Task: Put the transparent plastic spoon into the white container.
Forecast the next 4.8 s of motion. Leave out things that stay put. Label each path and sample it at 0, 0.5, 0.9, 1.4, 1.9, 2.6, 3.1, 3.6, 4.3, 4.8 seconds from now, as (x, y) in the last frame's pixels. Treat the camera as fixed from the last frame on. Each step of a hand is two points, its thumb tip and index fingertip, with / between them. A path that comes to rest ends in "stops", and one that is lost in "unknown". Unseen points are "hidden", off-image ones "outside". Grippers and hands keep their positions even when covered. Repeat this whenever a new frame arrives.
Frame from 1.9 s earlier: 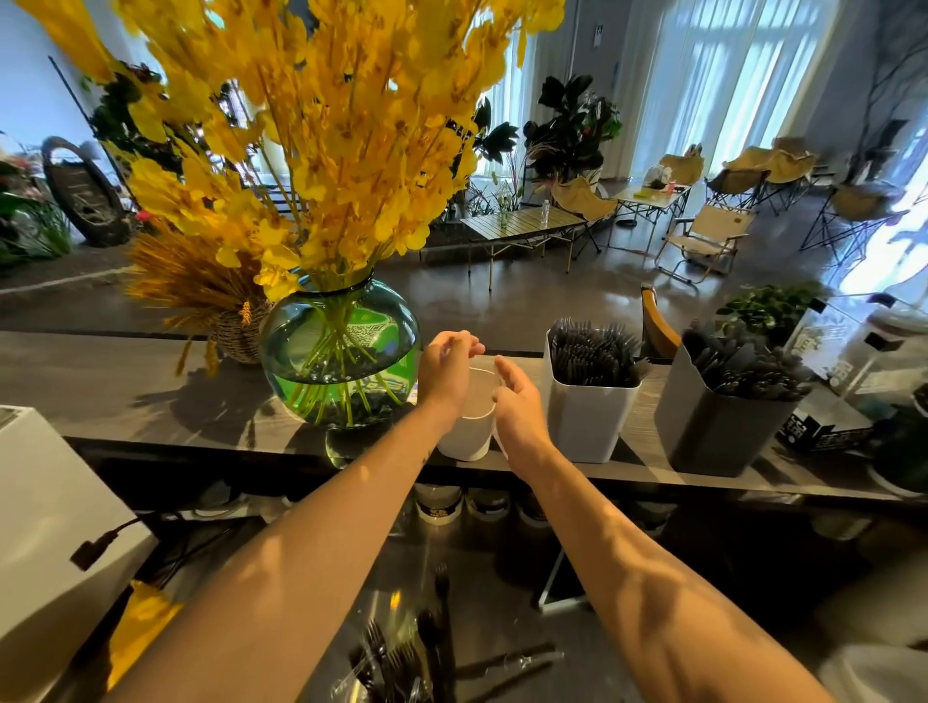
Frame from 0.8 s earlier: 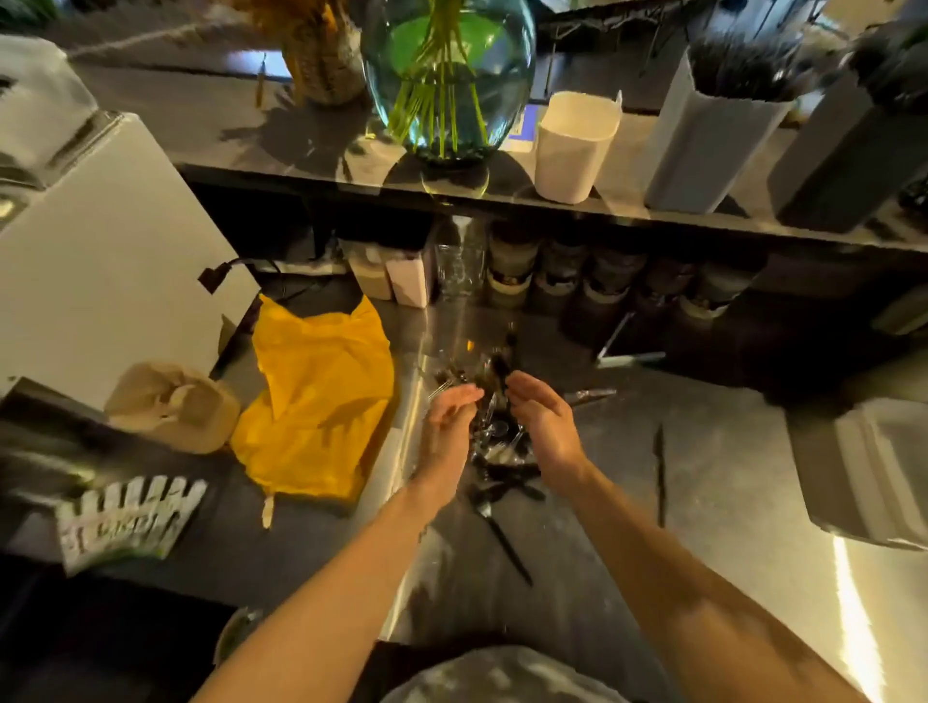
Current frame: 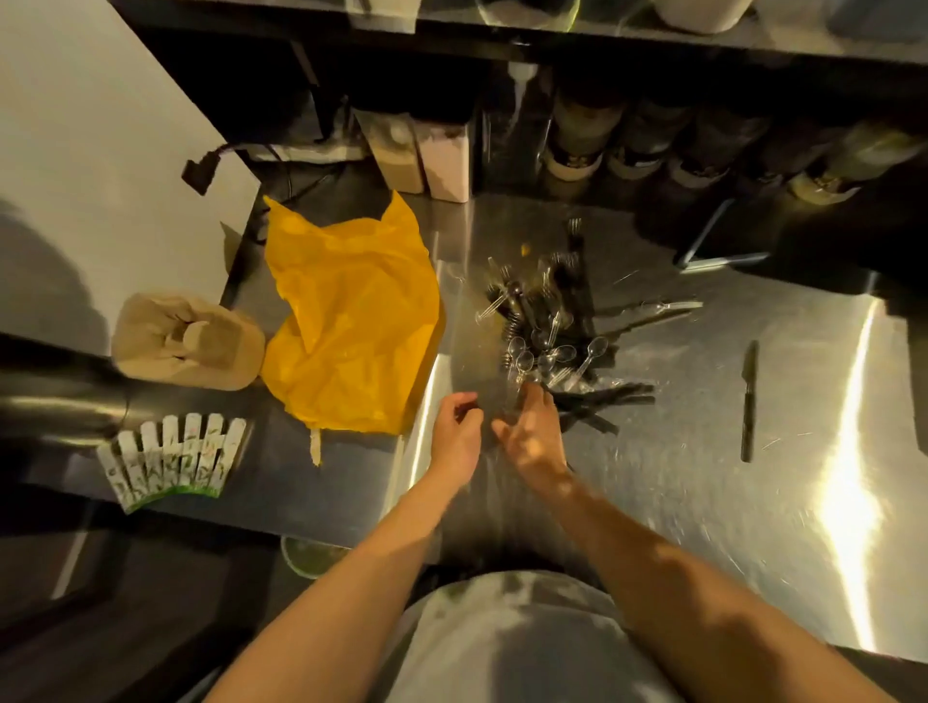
bunch of transparent plastic spoons: hidden hidden (511, 390) (487, 394) (479, 442) (508, 408) (500, 383) (500, 382) (505, 382) (475, 414)
left hand: (477, 412)/(478, 399) (470, 398)/(474, 379) (477, 389)/(474, 376) (494, 382)/(495, 373) (484, 416)/(482, 400) (503, 379)/(522, 385) (503, 356)/(514, 360) (504, 354)/(514, 360) (513, 364)/(524, 364) (477, 372)/(478, 371)
right hand: (488, 422)/(510, 391) (512, 396)/(511, 381) (509, 390)/(509, 382) (502, 417)/(497, 403) (546, 454)/(557, 443) (568, 392)/(573, 384) (564, 361)/(539, 325) (559, 366)/(541, 337) (510, 392)/(511, 377) (516, 370)/(524, 378)

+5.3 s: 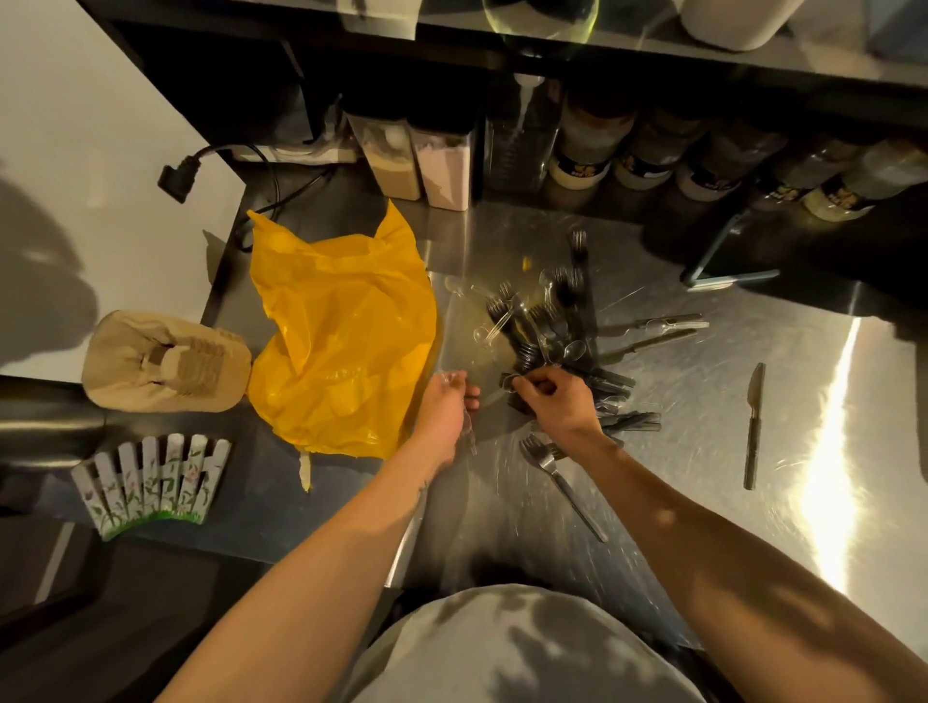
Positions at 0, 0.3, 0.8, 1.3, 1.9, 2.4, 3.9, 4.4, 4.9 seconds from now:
bunch of transparent plastic spoons: (465, 410) (493, 415) (551, 463) (555, 451) (525, 444) (526, 451) (520, 466) (524, 469) (555, 455)
left hand: (458, 379)/(465, 376) (493, 380)/(501, 377) (564, 426)/(569, 423) (560, 416)/(572, 412) (541, 411)/(544, 409) (538, 422)/(541, 415) (531, 440)/(533, 423) (536, 441)/(538, 424) (563, 431)/(564, 418)
right hand: (519, 382)/(524, 384) (555, 383)/(557, 382) (582, 422)/(588, 427) (615, 419)/(623, 403) (609, 414)/(614, 409) (596, 427)/(597, 405) (570, 436)/(585, 413) (582, 433)/(587, 421) (609, 429)/(602, 424)

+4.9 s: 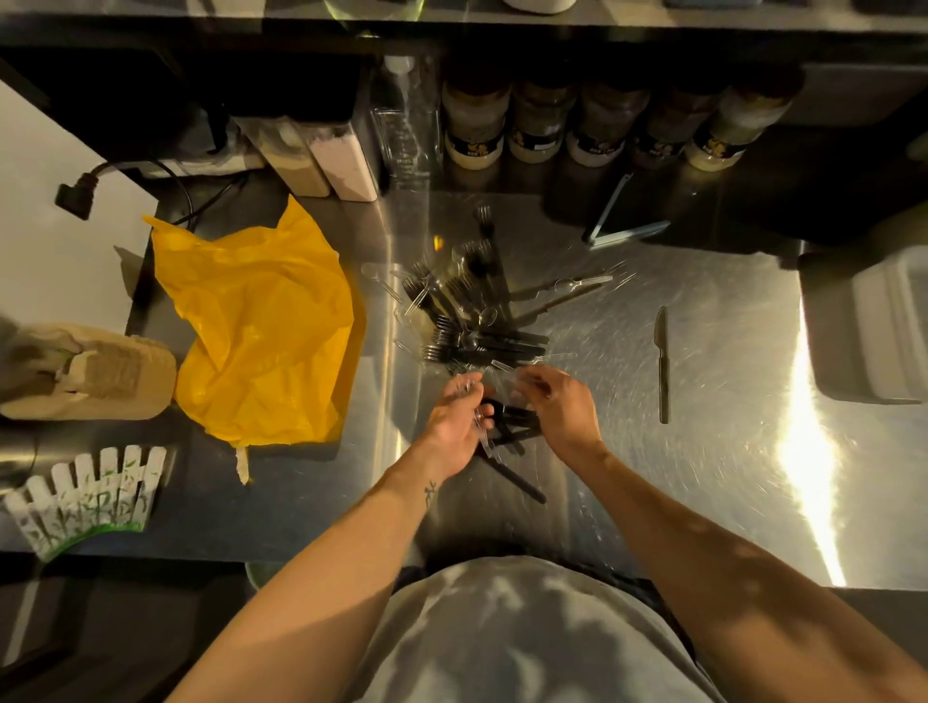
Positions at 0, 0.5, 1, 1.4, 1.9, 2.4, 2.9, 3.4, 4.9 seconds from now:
bunch of transparent plastic spoons: (477, 413) (498, 410) (473, 423) (461, 417) (495, 405) (517, 412) (518, 413) (553, 399) (554, 177)
left hand: (481, 389)/(483, 378) (503, 399)/(509, 391) (465, 403)/(471, 403) (456, 392)/(465, 392) (500, 376)/(501, 376) (513, 382)/(506, 366) (521, 391)/(514, 377) (547, 377)/(538, 364) (556, 125)/(546, 110)
right hand: (522, 380)/(518, 377) (513, 413)/(519, 418) (512, 394)/(512, 399) (498, 385)/(507, 382) (537, 376)/(541, 371) (566, 361)/(563, 346) (581, 375)/(583, 370) (571, 400)/(574, 399) (665, 170)/(592, 184)

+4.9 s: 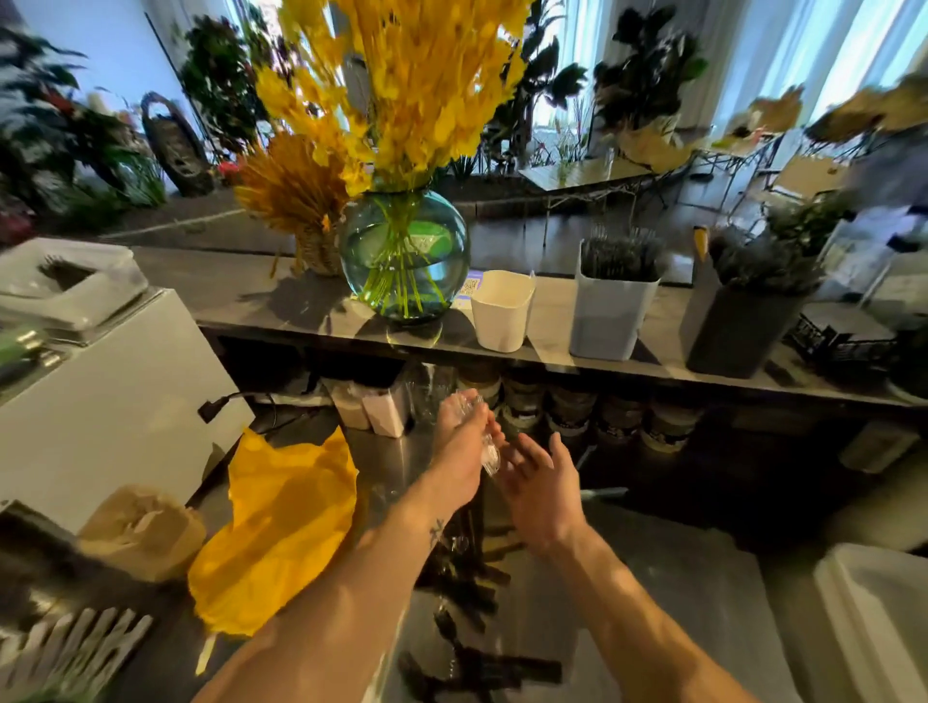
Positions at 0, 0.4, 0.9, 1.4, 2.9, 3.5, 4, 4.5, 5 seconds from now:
bunch of transparent plastic spoons: (481, 435) (493, 307) (500, 241) (511, 276) hidden hidden hidden hidden hidden
bunch of black plastic forks: (496, 668) (496, 668) (496, 668) (496, 668) (496, 668) (496, 668) (483, 656) (470, 667) (467, 673)
left hand: (482, 407)/(479, 399) (499, 288)/(494, 278) (508, 237)/(505, 229) (518, 248)/(517, 248) (517, 324)/(513, 290) (471, 541)/(469, 496) outside/(417, 658) (415, 699)/(417, 654) (441, 688)/(425, 686)
right hand: (550, 441)/(514, 443) (552, 338)/(524, 340) (538, 306)/(535, 297) (536, 309)/(532, 301) (556, 324)/(530, 327) (517, 497)/(507, 497) (492, 674)/(492, 643) (488, 681)/(492, 653) (484, 701)/(487, 669)

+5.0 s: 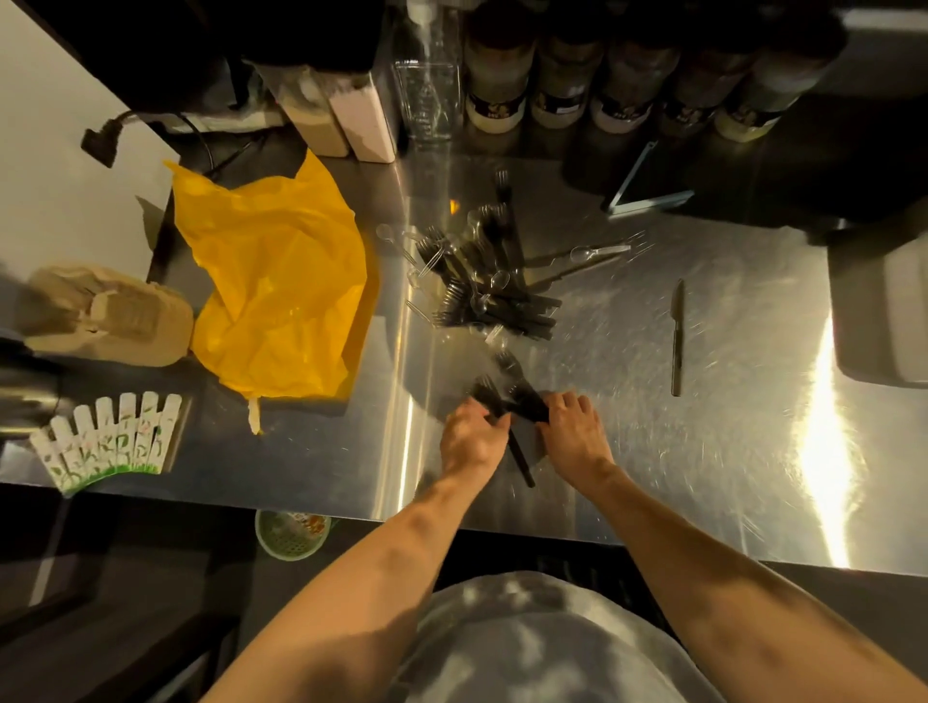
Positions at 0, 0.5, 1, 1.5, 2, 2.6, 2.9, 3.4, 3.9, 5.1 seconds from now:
bunch of black plastic forks: (522, 397) (534, 390) (501, 358) (481, 333) (463, 315) (427, 333) (427, 333) (430, 349) (417, 366) (508, 338)
left hand: (505, 413)/(487, 413) (514, 394)/(526, 403) (527, 363)/(526, 364) (479, 317)/(486, 316) (468, 297)/(462, 303) (437, 328)/(439, 323) (439, 326)/(442, 320) (439, 344)/(443, 335) (426, 360)/(432, 354) (508, 317)/(525, 319)
right hand: (547, 417)/(544, 392) (540, 412)/(539, 412) (519, 391)/(527, 378) (547, 342)/(509, 355) (508, 323)/(471, 332) (504, 313)/(505, 289) (508, 319)/(510, 304) (517, 323)/(511, 316) (501, 352)/(510, 339) (534, 359)/(536, 359)

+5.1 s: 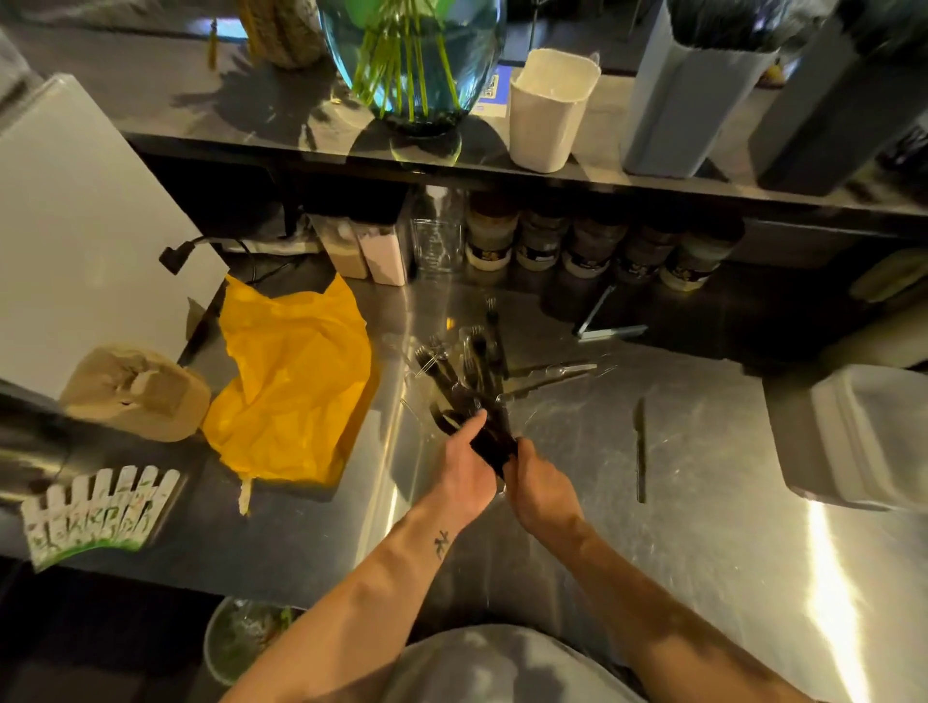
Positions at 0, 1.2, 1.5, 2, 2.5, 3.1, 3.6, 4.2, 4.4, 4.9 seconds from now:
bunch of black plastic forks: (486, 433) (537, 422) (563, 424) (607, 317) (680, 206) outside outside outside outside outside
left hand: (487, 417)/(503, 420) (551, 394)/(552, 408) (589, 390)/(584, 410) (588, 375)/(572, 343) (656, 183)/(662, 214) (734, 115)/outside outside outside outside outside
right hand: (508, 456)/(511, 456) (588, 432)/(560, 447) (596, 403)/(558, 407) (578, 336)/(587, 308) (657, 212)/(663, 176) outside outside outside outside outside

